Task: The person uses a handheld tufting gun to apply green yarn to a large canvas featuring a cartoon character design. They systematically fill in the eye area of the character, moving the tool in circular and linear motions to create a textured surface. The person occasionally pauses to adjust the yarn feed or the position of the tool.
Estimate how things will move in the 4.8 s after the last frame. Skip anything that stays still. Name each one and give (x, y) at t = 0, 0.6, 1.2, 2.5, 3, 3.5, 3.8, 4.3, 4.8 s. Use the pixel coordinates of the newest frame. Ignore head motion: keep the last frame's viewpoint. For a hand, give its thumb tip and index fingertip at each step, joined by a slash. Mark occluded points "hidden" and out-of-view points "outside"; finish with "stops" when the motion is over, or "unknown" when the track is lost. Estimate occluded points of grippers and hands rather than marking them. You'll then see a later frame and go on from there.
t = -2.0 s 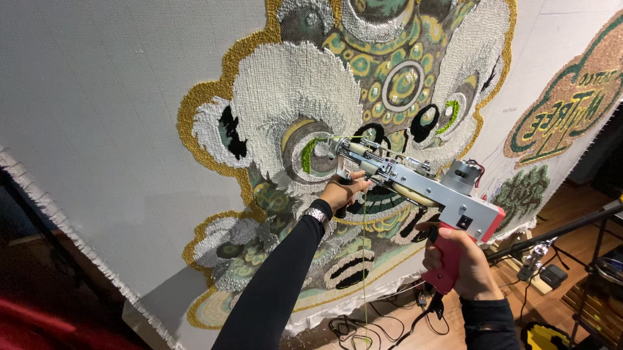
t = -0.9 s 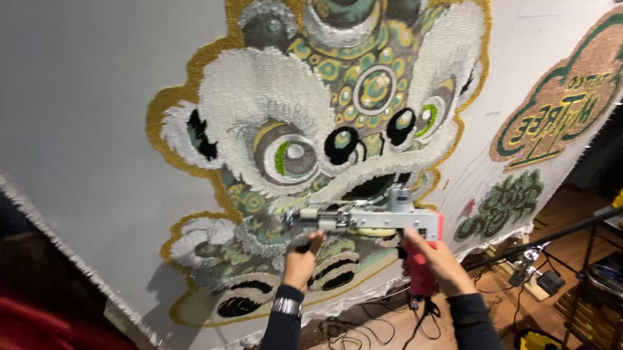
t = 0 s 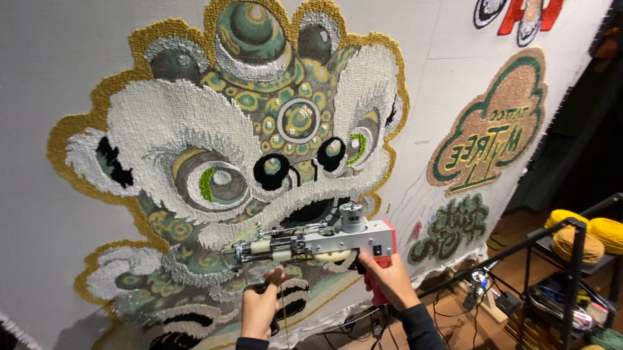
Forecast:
silver tufting gun with pink handle: (329, 243) (338, 242) (327, 229) (309, 234) (304, 230) (301, 207) (298, 204) (287, 202) (270, 202)
left hand: (278, 269)/(284, 274) (280, 266)/(288, 274) (272, 252)/(277, 262) (260, 262)/(257, 273) (254, 246)/(255, 257) (255, 217)/(255, 223) (255, 217)/(251, 223) (254, 209)/(245, 225) (238, 200)/(230, 215)
right hand: (362, 255)/(366, 265) (370, 258)/(370, 264) (355, 243)/(355, 247) (342, 248)/(335, 261) (337, 247)/(324, 263) (307, 236)/(309, 248) (301, 233)/(309, 244) (292, 231)/(296, 242) (251, 230)/(262, 239)

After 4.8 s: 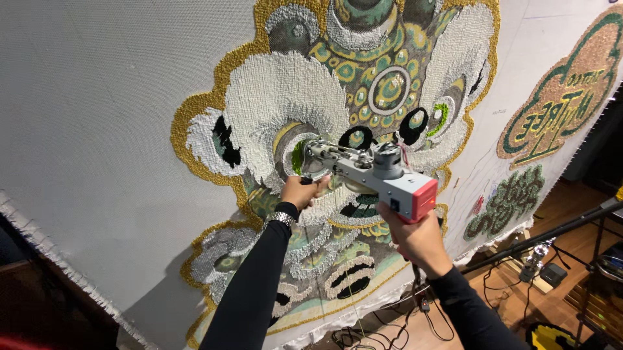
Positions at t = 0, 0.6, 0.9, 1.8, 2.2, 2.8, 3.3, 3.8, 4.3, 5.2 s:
silver tufting gun with pink handle: (375, 179) (371, 182) (369, 180) (389, 178) (414, 182) (403, 184) (398, 181) (380, 176) (367, 179) (384, 176)
left hand: (328, 179)/(315, 195) (306, 178)/(294, 182) (306, 175)/(294, 179) (344, 185)/(337, 174) (359, 189)/(357, 192) (354, 193)/(353, 196) (351, 193)/(350, 198) (336, 182)/(332, 188) (318, 175)/(316, 188) (341, 177)/(336, 170)
right hand: (380, 207)/(388, 215) (373, 214)/(373, 226) (373, 212)/(372, 225) (404, 209)/(394, 218) (433, 217)/(408, 220) (425, 216)/(401, 223) (420, 212)/(398, 219) (387, 207)/(383, 213) (370, 210)/(372, 218) (395, 208)/(384, 213)

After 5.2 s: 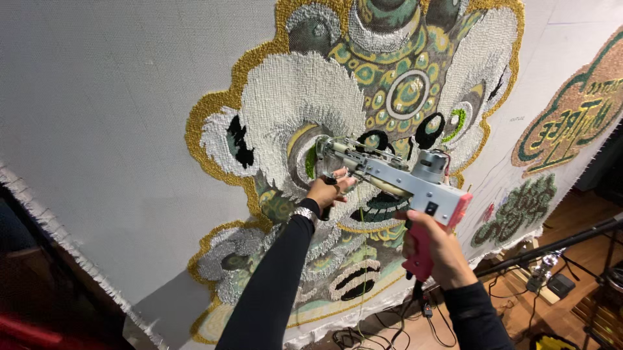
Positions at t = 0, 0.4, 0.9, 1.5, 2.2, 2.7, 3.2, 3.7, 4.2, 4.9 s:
silver tufting gun with pink handle: (399, 181) (425, 189) (423, 192) (418, 188) (378, 186) (384, 186) (391, 185) (423, 188) (435, 193) (421, 189)
left hand: (352, 179)/(346, 170) (366, 186)/(367, 189) (366, 193)/(364, 201) (363, 191)/(359, 191) (327, 179)/(316, 191) (327, 178)/(318, 192) (336, 179)/(333, 182) (369, 189)/(365, 187) (372, 191)/(369, 197) (366, 192)/(364, 193)
right hand: (412, 216)/(399, 219) (448, 227)/(423, 230) (446, 228)/(423, 236) (436, 222)/(411, 227) (380, 220)/(385, 230) (387, 219)/(383, 229) (396, 220)/(385, 225) (446, 225)/(428, 233) (457, 229)/(428, 233) (443, 223)/(416, 228)

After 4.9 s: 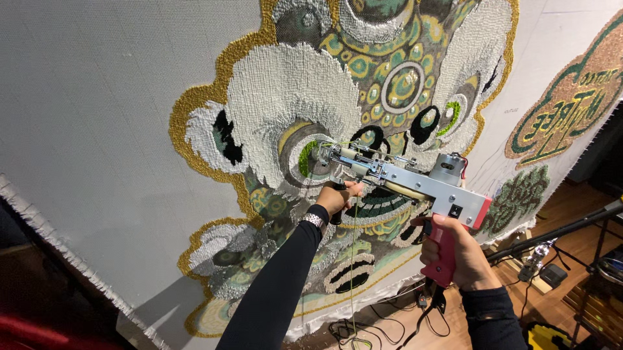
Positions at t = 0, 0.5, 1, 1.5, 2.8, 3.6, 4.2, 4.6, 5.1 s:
silver tufting gun with pink handle: (416, 183) (396, 174) (381, 174) (383, 175) (443, 204) (440, 208) (441, 208) (443, 208) (438, 209)
left hand: (361, 186)/(359, 187) (351, 178)/(349, 178) (337, 170)/(335, 180) (334, 170)/(335, 171) (319, 157)/(327, 166) (320, 163)/(324, 164) (329, 169)/(329, 169) (338, 181)/(328, 189) (330, 179)/(323, 186)
right hand: (438, 217)/(411, 223) (415, 208)/(399, 215) (388, 206)/(386, 216) (389, 207)/(385, 216) (461, 245)/(427, 241) (458, 251)/(425, 247) stops

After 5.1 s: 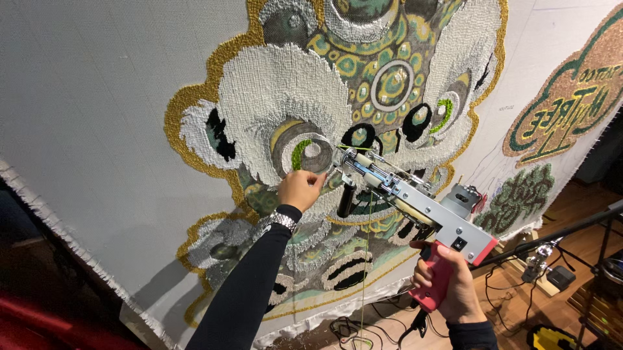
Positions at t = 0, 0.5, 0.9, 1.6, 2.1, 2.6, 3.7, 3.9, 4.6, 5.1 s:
silver tufting gun with pink handle: (423, 204) (419, 206) (416, 198) (411, 183) (406, 178) (401, 176) (374, 173) (375, 173) (382, 167) (419, 176)
left hand: (323, 176)/(317, 183) (357, 203)/(352, 182) (359, 197)/(358, 194) (357, 190)/(358, 196) (354, 187)/(354, 189) (351, 184)/(350, 182) (332, 168)/(330, 182) (331, 167)/(330, 177) (334, 169)/(333, 163) (364, 183)/(364, 181)
right hand: (441, 248)/(412, 244) (439, 246)/(422, 248) (434, 235)/(409, 237) (433, 219)/(414, 231) (426, 213)/(405, 220) (420, 208)/(396, 216) (375, 202)/(380, 220) (379, 205)/(378, 217) (386, 199)/(380, 205) (441, 212)/(416, 214)

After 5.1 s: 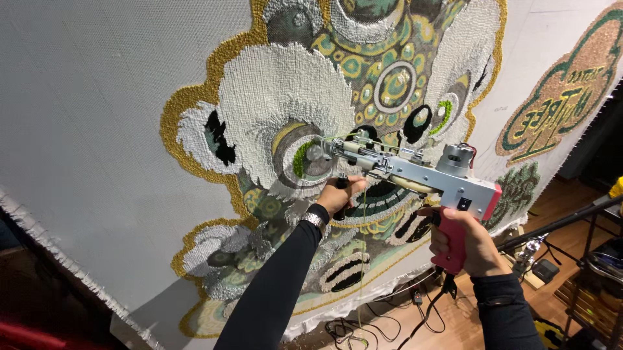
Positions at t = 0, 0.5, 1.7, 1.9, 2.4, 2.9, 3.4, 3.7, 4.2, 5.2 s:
silver tufting gun with pink handle: (422, 176) (423, 177) (444, 186) (430, 185) (356, 190) (325, 207) (329, 214) (334, 215) (345, 216) (405, 226)
left hand: (364, 183)/(364, 181) (360, 194)/(358, 197) (364, 186)/(367, 187) (361, 189)/(365, 188) (305, 221)/(309, 212) (284, 238)/(285, 234) (286, 240)/(289, 236) (291, 241)/(293, 237) (295, 243)/(295, 240) (335, 237)/(336, 214)
right hand: (448, 212)/(421, 214) (451, 215)/(421, 216) (467, 224)/(432, 224) (456, 222)/(425, 225) (393, 170)/(413, 149) (311, 143)/(313, 141) (315, 141)/(320, 140) (327, 141)/(334, 144) (387, 177)/(382, 183) (428, 255)/(416, 260)

